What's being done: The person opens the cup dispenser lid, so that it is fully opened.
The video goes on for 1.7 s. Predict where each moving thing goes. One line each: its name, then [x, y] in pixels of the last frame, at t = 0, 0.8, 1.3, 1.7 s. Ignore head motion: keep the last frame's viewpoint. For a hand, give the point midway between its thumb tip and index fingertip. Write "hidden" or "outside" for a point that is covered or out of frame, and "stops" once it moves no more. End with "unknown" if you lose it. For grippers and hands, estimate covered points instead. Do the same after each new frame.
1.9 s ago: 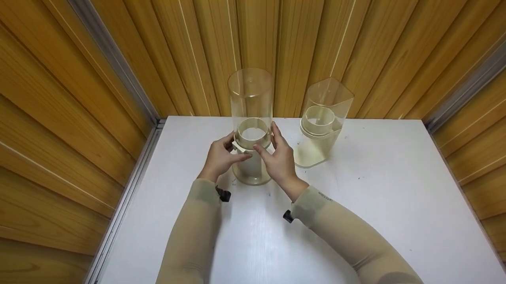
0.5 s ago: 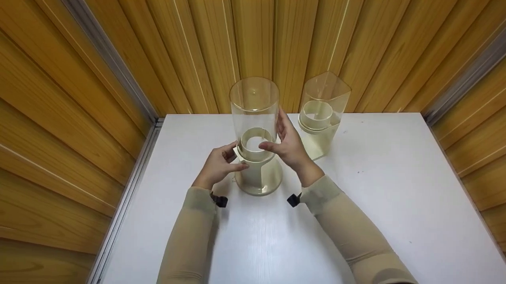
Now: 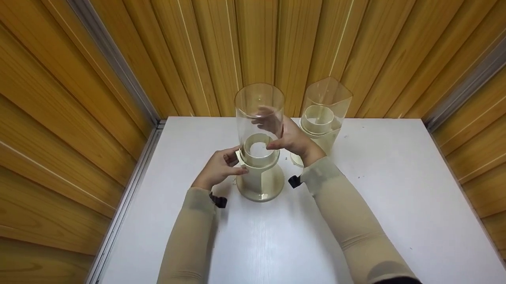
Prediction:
right hand: [264, 128] [262, 134] [259, 137] [257, 134]

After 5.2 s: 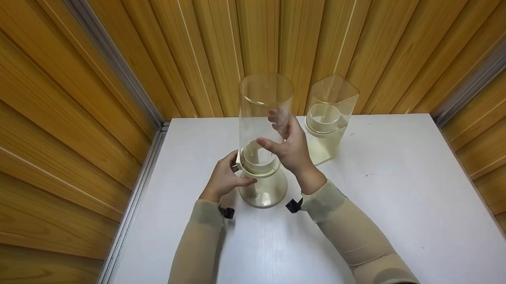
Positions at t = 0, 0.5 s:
clear cylindrical dispenser lid: [264, 118] [272, 107]
right hand: [271, 124] [279, 113]

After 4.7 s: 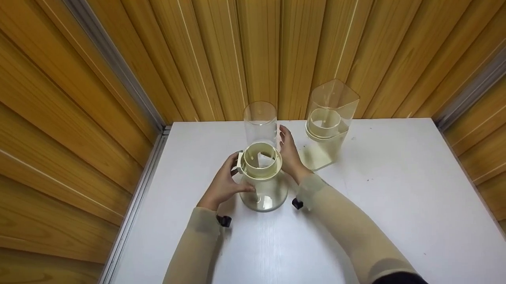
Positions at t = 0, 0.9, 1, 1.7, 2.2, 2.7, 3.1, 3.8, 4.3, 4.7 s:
left hand: [255, 173] [246, 162] [247, 163] [275, 179] [297, 187] [313, 181] [319, 170] [316, 149] [316, 137] [319, 135]
right hand: [277, 140] [308, 161] [315, 161] [350, 173] [371, 185] [373, 187] [370, 179] [358, 137] [349, 103] [340, 101]

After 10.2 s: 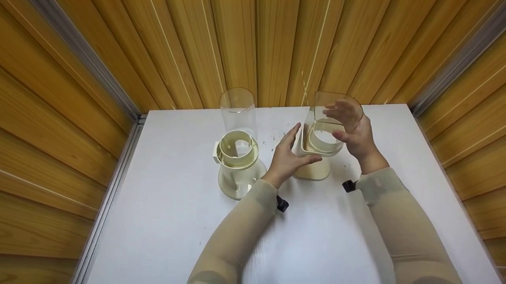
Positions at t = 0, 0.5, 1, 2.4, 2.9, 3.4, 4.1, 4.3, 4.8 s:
clear D-shaped dispenser lid: [333, 121] [333, 125] [331, 125] [332, 127] [332, 126] [333, 125] [345, 118] [349, 114] [353, 103]
right hand: [335, 119] [335, 123] [334, 123] [335, 123] [336, 122] [337, 122] [352, 115] [355, 110] [360, 99]

